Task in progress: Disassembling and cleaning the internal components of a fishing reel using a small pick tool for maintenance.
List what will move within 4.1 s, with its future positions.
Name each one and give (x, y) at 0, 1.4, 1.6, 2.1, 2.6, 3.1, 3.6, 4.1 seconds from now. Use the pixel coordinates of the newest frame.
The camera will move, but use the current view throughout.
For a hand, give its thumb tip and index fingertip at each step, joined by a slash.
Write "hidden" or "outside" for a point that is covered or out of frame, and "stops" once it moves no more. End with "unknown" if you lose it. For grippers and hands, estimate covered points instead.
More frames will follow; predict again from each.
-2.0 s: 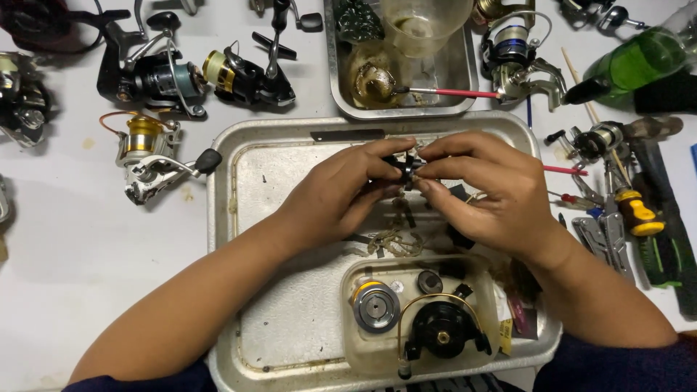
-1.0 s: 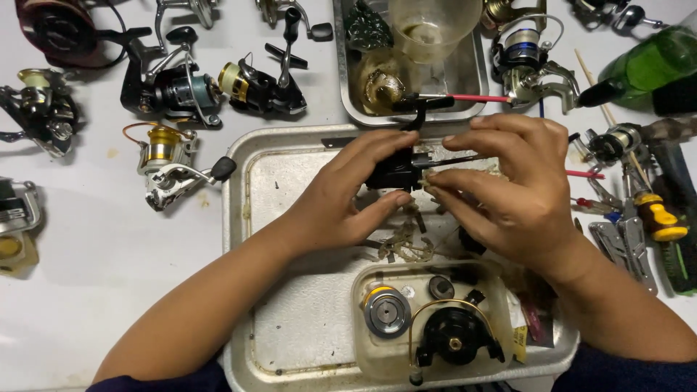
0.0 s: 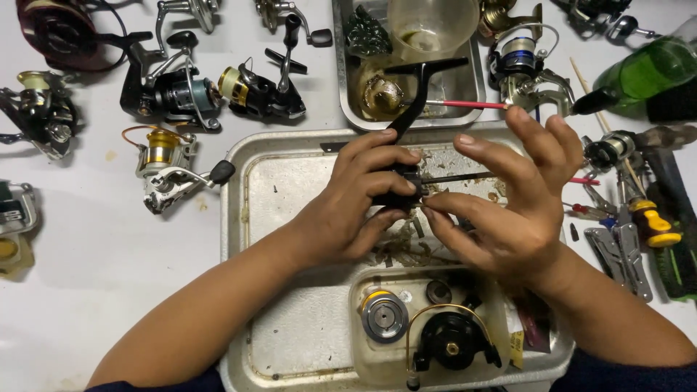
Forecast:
black fishing reel body with shaft: (399, 185) (375, 169) (378, 163) (387, 173) (386, 185) stops
left hand: (403, 210)/(408, 187) (373, 185)/(378, 146) (372, 175)/(382, 149) (377, 170)/(404, 150) (375, 169)/(406, 148) (375, 168)/(400, 155) (372, 165)/(386, 167) (376, 164)/(392, 163)
right hand: (424, 208)/(435, 207) (423, 210)/(427, 169) (425, 216)/(421, 194) (397, 263)/(413, 233) (395, 310)/(425, 272) (426, 318)/(464, 289) (423, 312)/(443, 278) (419, 313)/(460, 282)

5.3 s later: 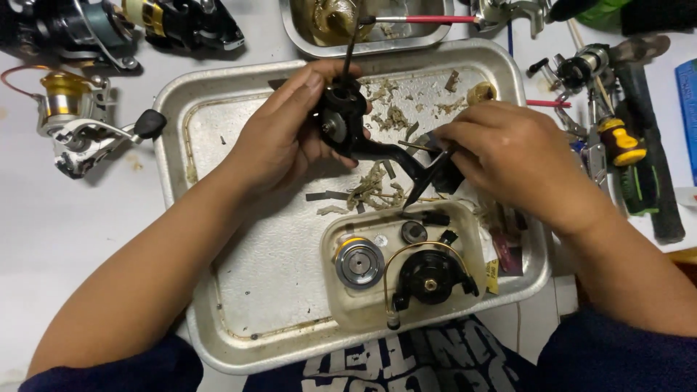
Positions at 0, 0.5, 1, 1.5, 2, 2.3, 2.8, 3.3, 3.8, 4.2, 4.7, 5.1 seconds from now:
black fishing reel body with shaft: (341, 120) (349, 121) (357, 141) (358, 140) (357, 134) (357, 134) (359, 138) (359, 140) (356, 159) (356, 164) (355, 168) (355, 172)
left hand: (324, 79)/(359, 72) (337, 98)/(365, 73) (347, 117)/(349, 111) (351, 119)/(357, 115) (349, 108)/(349, 114) (351, 107)/(349, 114) (349, 111)/(352, 115) (353, 108)/(367, 95) (362, 125)/(375, 127) (365, 128)/(372, 137) (366, 134)/(372, 139) (370, 136)/(376, 145)
right hand: (446, 148)/(437, 138) (467, 136)/(445, 123) (391, 134)/(390, 118) (390, 133)/(389, 121) (392, 130)/(391, 109) (392, 128)/(390, 110) (394, 132)/(390, 111) (391, 131)/(389, 114) (391, 131)/(385, 113) (382, 136)/(384, 125) (382, 141)/(385, 130) (384, 148)/(385, 136)

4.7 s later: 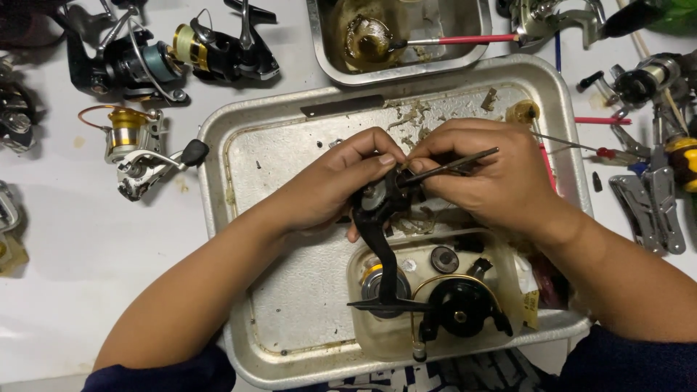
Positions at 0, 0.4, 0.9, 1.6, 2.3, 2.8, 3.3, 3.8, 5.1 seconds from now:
black fishing reel body with shaft: (381, 197) (381, 201) (382, 203) (374, 180) (368, 170) (365, 163) (368, 169) (368, 176) (372, 188)
wooden toothpick: hidden hidden hidden hidden hidden hidden (491, 166) (495, 144) (453, 154)
left hand: (392, 164)/(400, 167) (396, 167)/(404, 173) (398, 167)/(406, 174) (379, 149)/(386, 145) (367, 137)/(374, 134) (365, 130)/(372, 128) (370, 134)/(379, 133) (372, 136)/(385, 137) (379, 148)/(396, 150)
right hand: (410, 170)/(413, 159) (412, 177)/(413, 166) (413, 182)/(419, 167) (542, 99)/(529, 107) (455, 213)/(461, 209) (463, 183)/(461, 171) (501, 173)/(484, 168) (479, 147)/(514, 138) (455, 167)/(482, 165)

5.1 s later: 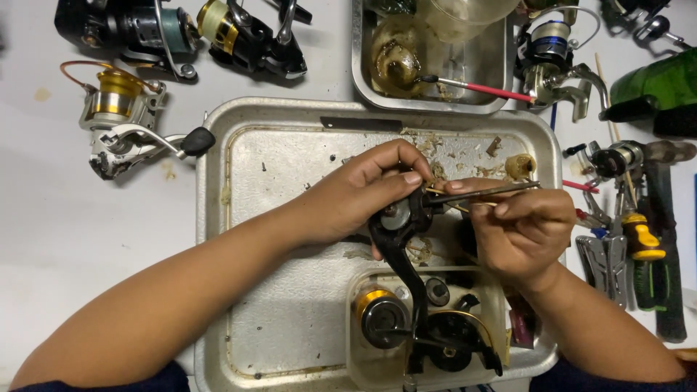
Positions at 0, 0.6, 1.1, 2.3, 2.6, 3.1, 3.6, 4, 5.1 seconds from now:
black fishing reel body with shaft: (401, 217) (407, 224) (410, 225) (405, 220) (407, 227) (408, 226) (407, 230) (410, 226) (403, 229)
wooden toothpick: (479, 197) (485, 205) (483, 201) (461, 203) (454, 207) (452, 205) (449, 205) (448, 203) (451, 216)
left hand: (418, 180)/(430, 183) (422, 191)/(435, 189) (423, 191)/(435, 187) (414, 181)/(425, 188) (419, 190)/(428, 195) (419, 190)/(427, 193) (420, 193)/(433, 194) (420, 191)/(432, 191) (412, 198)/(428, 193)
right hand: (477, 210)/(508, 213) (488, 219)/(520, 217) (490, 221)/(518, 203) (473, 214)/(472, 202) (463, 224)/(462, 206) (460, 218)/(462, 214) (465, 215)/(455, 205) (466, 218)/(467, 213) (468, 222)/(463, 216)

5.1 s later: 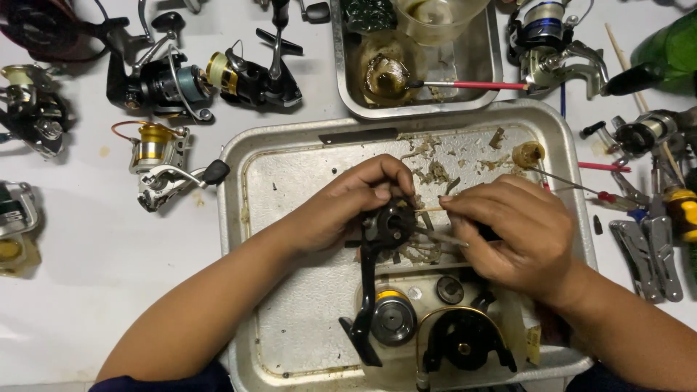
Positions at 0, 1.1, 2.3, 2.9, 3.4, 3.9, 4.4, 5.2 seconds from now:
wooden toothpick: (438, 210) (446, 244) (449, 230) (449, 235) (457, 233) (454, 242) (456, 242) (454, 236)
right hand: (454, 214)/(449, 209) (398, 238)/(400, 204) (407, 207)/(402, 195) (408, 215)/(402, 198) (414, 215)/(400, 204) (408, 224)/(403, 206) (412, 219)/(402, 202) (410, 242)/(394, 200)

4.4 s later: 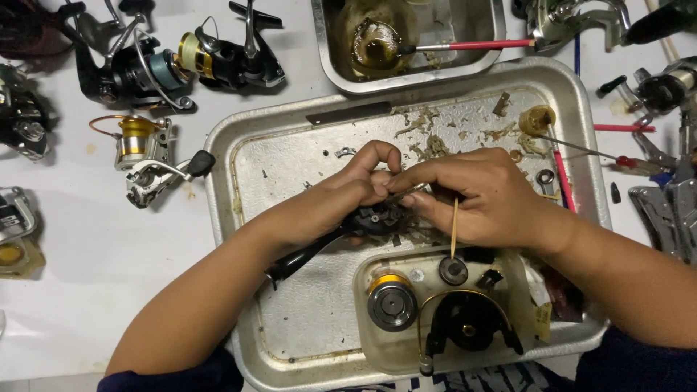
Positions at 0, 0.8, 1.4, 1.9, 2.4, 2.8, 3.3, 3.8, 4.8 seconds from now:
black fishing reel body with shaft: (376, 216) (369, 211) (391, 168) (399, 161) (395, 159) (385, 160) (389, 170) (391, 178) (380, 169)
wooden toothpick: (454, 225) (450, 219) hidden hidden hidden hidden (438, 160) (465, 171) (470, 134)
left hand: (388, 181)/(395, 178) (378, 193)/(393, 169) (277, 114)/(408, 121) (356, 136)/(392, 112) (394, 190)/(399, 128) (397, 192)/(392, 136) (408, 198)/(398, 135) (407, 204)/(407, 152) (396, 197)/(390, 140)
right hand: (407, 203)/(395, 185) (404, 228)/(385, 183) (412, 195)/(415, 151) (425, 179)/(422, 136) (419, 184)/(418, 140) (487, 150)/(475, 104) (463, 153)/(453, 149) (452, 167)/(454, 157) (507, 134)/(494, 127)

